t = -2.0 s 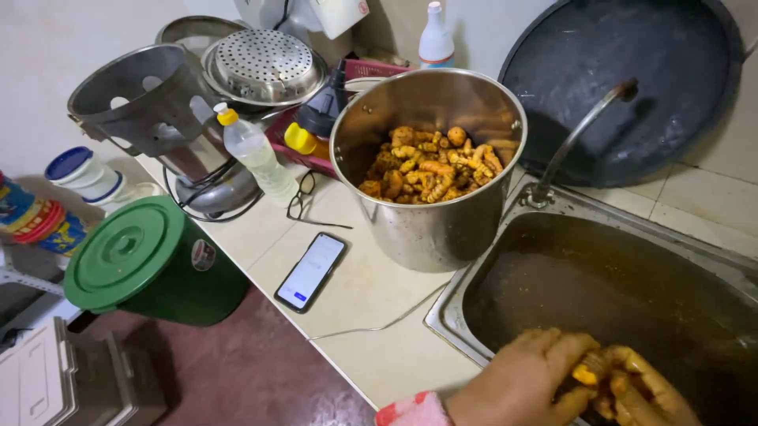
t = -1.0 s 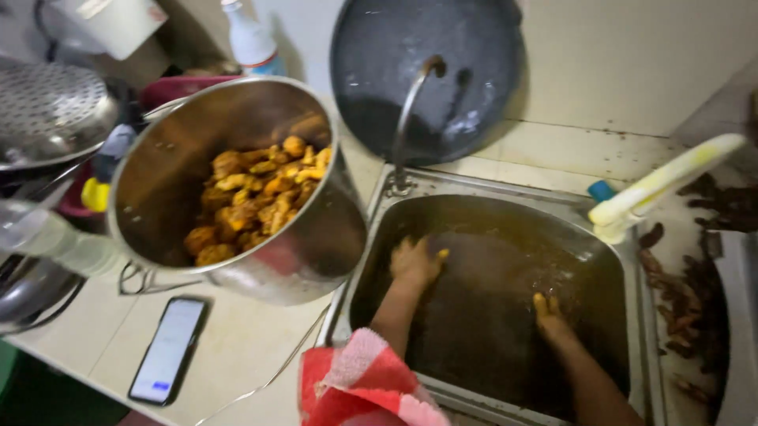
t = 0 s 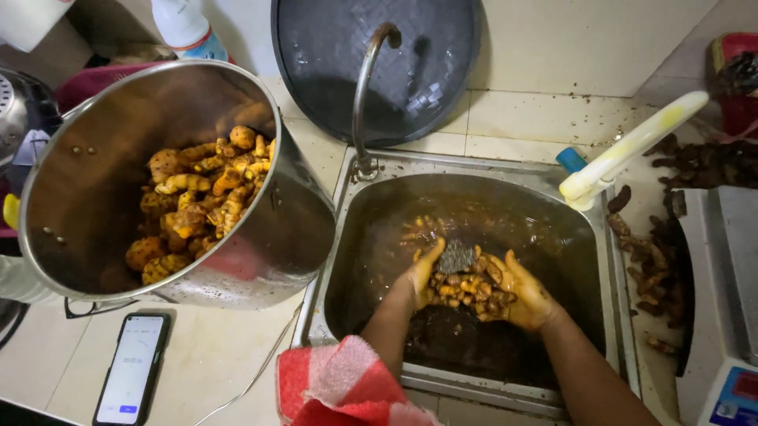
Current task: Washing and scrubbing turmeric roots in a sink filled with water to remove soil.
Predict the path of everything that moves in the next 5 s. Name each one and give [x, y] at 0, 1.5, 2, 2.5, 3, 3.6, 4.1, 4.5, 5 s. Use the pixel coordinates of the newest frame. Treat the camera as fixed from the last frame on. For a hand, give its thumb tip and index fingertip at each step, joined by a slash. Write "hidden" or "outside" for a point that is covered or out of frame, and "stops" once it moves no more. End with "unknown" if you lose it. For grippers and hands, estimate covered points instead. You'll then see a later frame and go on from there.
steel wool scrubber: [456, 257] hidden hidden hidden hidden hidden hidden [449, 315] [426, 272]
handful of turmeric roots: [471, 288] [463, 280] [472, 274] [503, 259] [514, 270] [515, 269] [493, 302] [474, 330] [476, 299]
left hand: [445, 237]/[457, 262] [425, 241]/[455, 265] [445, 248]/[428, 237] [407, 286]/[408, 260] [416, 346]/[410, 281] [430, 301]/[422, 292] [461, 325]/[446, 315] [450, 303]/[449, 312] [434, 283]/[418, 263]
right hand: [509, 245]/[472, 254] [508, 250]/[485, 256] [463, 289]/[470, 259] [526, 252]/[491, 251] [533, 248]/[526, 267] [534, 254]/[516, 260] [479, 311]/[464, 299] [476, 278]/[451, 303] [485, 274]/[466, 288]

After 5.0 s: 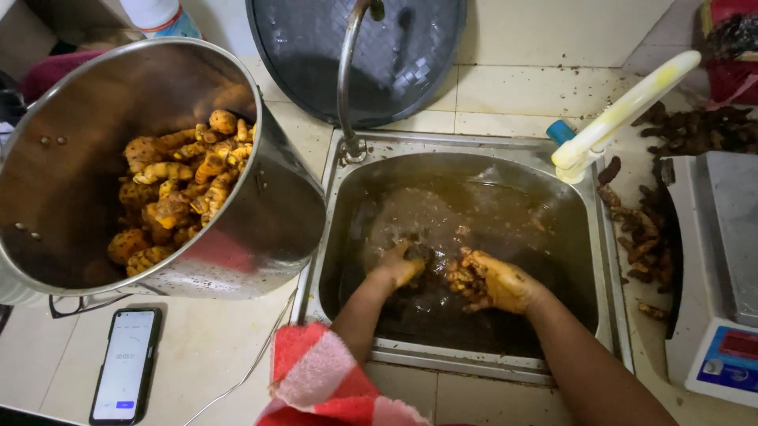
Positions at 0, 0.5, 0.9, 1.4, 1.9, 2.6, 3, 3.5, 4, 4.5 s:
steel wool scrubber: [416, 252] [475, 247] [464, 245] [451, 243] [469, 251] [413, 238] [423, 234] [436, 228] hidden hidden
handful of turmeric roots: [465, 276] [483, 266] [480, 261] [476, 255] [482, 263] [490, 265] [480, 259] [488, 254] stops
left hand: [424, 262]/[407, 244] [483, 261]/[471, 241] [478, 235]/[465, 229] [464, 245]/[453, 232] [463, 263]/[469, 245] [424, 250]/[416, 244] [477, 240]/[462, 232] [429, 223]/[409, 214] [486, 253]/[474, 240] [492, 275]/[492, 249]
right hand: [473, 251]/[455, 265] [469, 247]/[453, 245] [481, 247]/[472, 236] [490, 242]/[471, 237] [507, 221]/[477, 237] [490, 242]/[480, 238] [478, 239]/[471, 245] [496, 235]/[480, 231] [491, 232]/[473, 241] [483, 239]/[473, 240]

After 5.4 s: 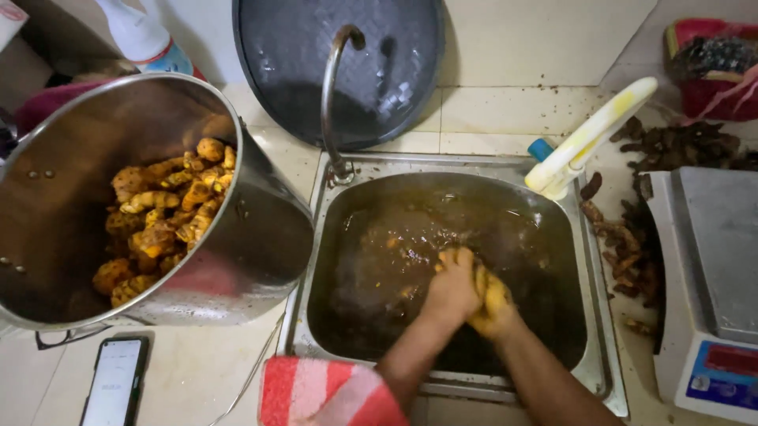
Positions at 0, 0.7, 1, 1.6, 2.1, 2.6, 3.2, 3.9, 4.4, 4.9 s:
steel wool scrubber: hidden hidden [414, 241] [480, 272] [453, 261] [440, 271] [434, 233] [477, 244] [459, 263] [443, 254]
handful of turmeric roots: [480, 280] [470, 271] [469, 270] [468, 277] [468, 283] [465, 279] [462, 275] [492, 276] [489, 284] [480, 280]
left hand: [483, 269]/[470, 262] [416, 249]/[391, 229] [428, 247]/[416, 235] [473, 292]/[475, 266] [466, 273]/[452, 260] [447, 257]/[440, 251] [437, 238]/[430, 228] [481, 265]/[471, 254] [474, 270]/[464, 247] [519, 282]/[508, 273]
right hand: [474, 240]/[462, 239] [479, 252]/[461, 250] [475, 252]/[459, 251] [479, 252]/[469, 248] [475, 249]/[459, 238] [453, 267]/[450, 237] [464, 257]/[453, 258] [500, 249]/[498, 266] [503, 245]/[498, 274] [483, 274]/[486, 286]

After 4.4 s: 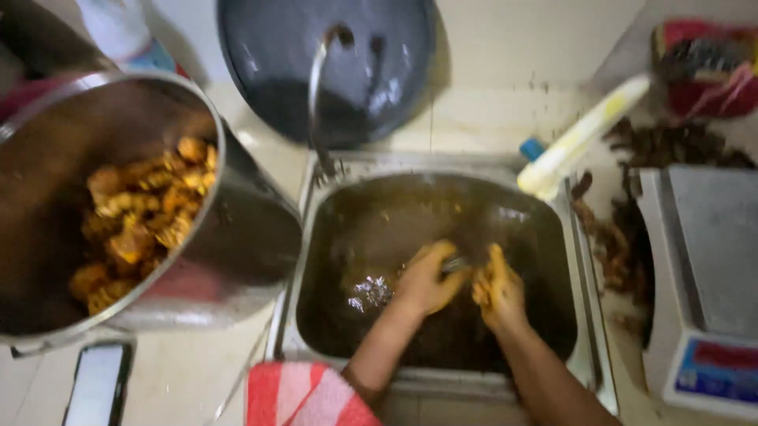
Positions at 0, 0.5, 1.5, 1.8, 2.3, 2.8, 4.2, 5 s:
steel wool scrubber: [452, 265] [436, 256] [409, 240] [412, 246] [427, 270] [398, 254] [389, 242] [441, 260]
handful of turmeric roots: [482, 286] [474, 283] [457, 275] [459, 282] [460, 268] [462, 258] [456, 274] [458, 283]
left hand: [468, 272]/[458, 250] [513, 284]/[501, 275] [417, 249]/[406, 232] [426, 248]/[406, 235] [429, 270]/[432, 261] [389, 272]/[389, 242] [382, 226]/[377, 231] [442, 266]/[438, 252]
right hand: [496, 247]/[491, 276] [477, 276]/[480, 288] [459, 261]/[456, 260] [475, 253]/[466, 264] [457, 269]/[455, 263] [458, 269]/[458, 255] [460, 271]/[453, 282] [453, 270]/[462, 278]

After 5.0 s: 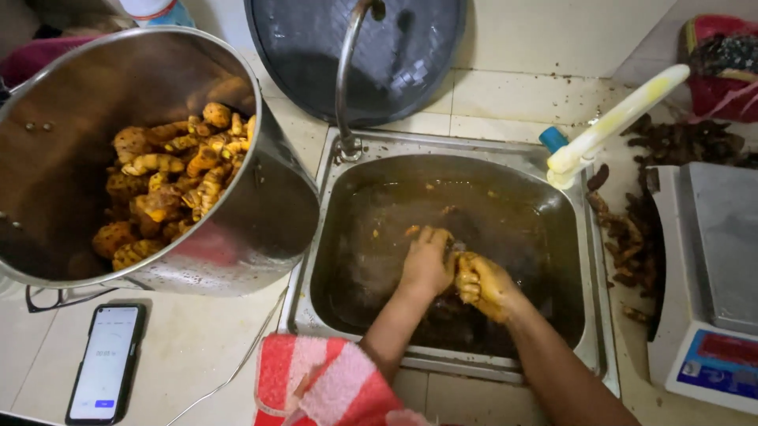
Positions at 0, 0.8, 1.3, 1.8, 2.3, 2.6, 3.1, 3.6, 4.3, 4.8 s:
steel wool scrubber: [451, 250] [462, 255] [464, 271] [461, 264] [468, 300] [470, 279] [472, 246] [468, 250] [464, 257] [425, 240]
handful of turmeric roots: [467, 273] [477, 269] [481, 261] [475, 272] [484, 264] [484, 266] [480, 270] [483, 265] [475, 280] [478, 275]
left hand: [452, 256]/[448, 242] [469, 254]/[464, 251] [476, 274]/[471, 267] [470, 261]/[467, 256] [480, 304]/[472, 298] [408, 284]/[410, 253] [477, 252]/[467, 239] [401, 263]/[400, 242] [473, 262]/[479, 256] [430, 250]/[429, 233]
right hand: [463, 261]/[471, 270] [480, 247]/[472, 245] [483, 243]/[479, 250] [471, 248]/[475, 247] [495, 243]/[484, 250] [494, 239]/[487, 251] [485, 253]/[482, 250] [492, 242]/[478, 252] [468, 264]/[468, 267] [478, 253]/[473, 270]

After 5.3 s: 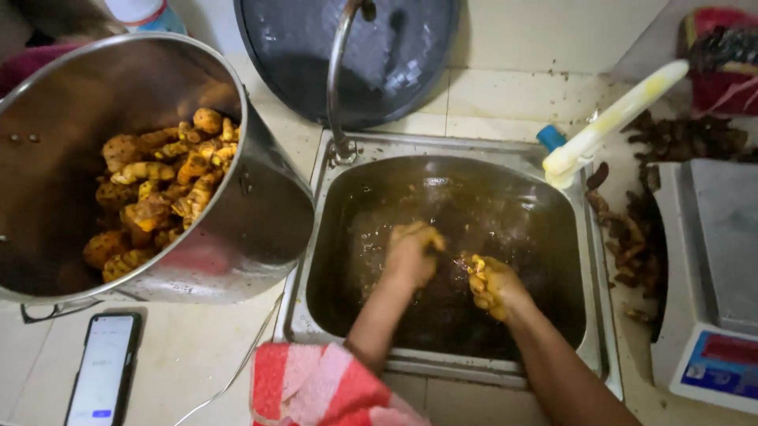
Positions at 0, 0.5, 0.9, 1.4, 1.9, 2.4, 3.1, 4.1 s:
steel wool scrubber: [431, 247] [495, 284] [405, 242] [436, 246] [448, 246] [431, 235] [458, 248] [458, 257]
handful of turmeric roots: [477, 271] [487, 296] [477, 269] [469, 265] [471, 262] [479, 251] [471, 261] [469, 274]
left hand: [433, 257]/[440, 248] [491, 296]/[489, 288] [409, 259]/[405, 240] [428, 252]/[431, 242] [455, 252]/[457, 236] [434, 238]/[434, 232] [450, 249]/[459, 237] [462, 263]/[466, 251]
right hand: [479, 263]/[471, 258] [477, 271]/[469, 272] [481, 250]/[472, 255] [471, 274]/[473, 255] [465, 263]/[470, 248] [480, 255]/[485, 239] [470, 267]/[472, 241] [465, 279]/[458, 255]

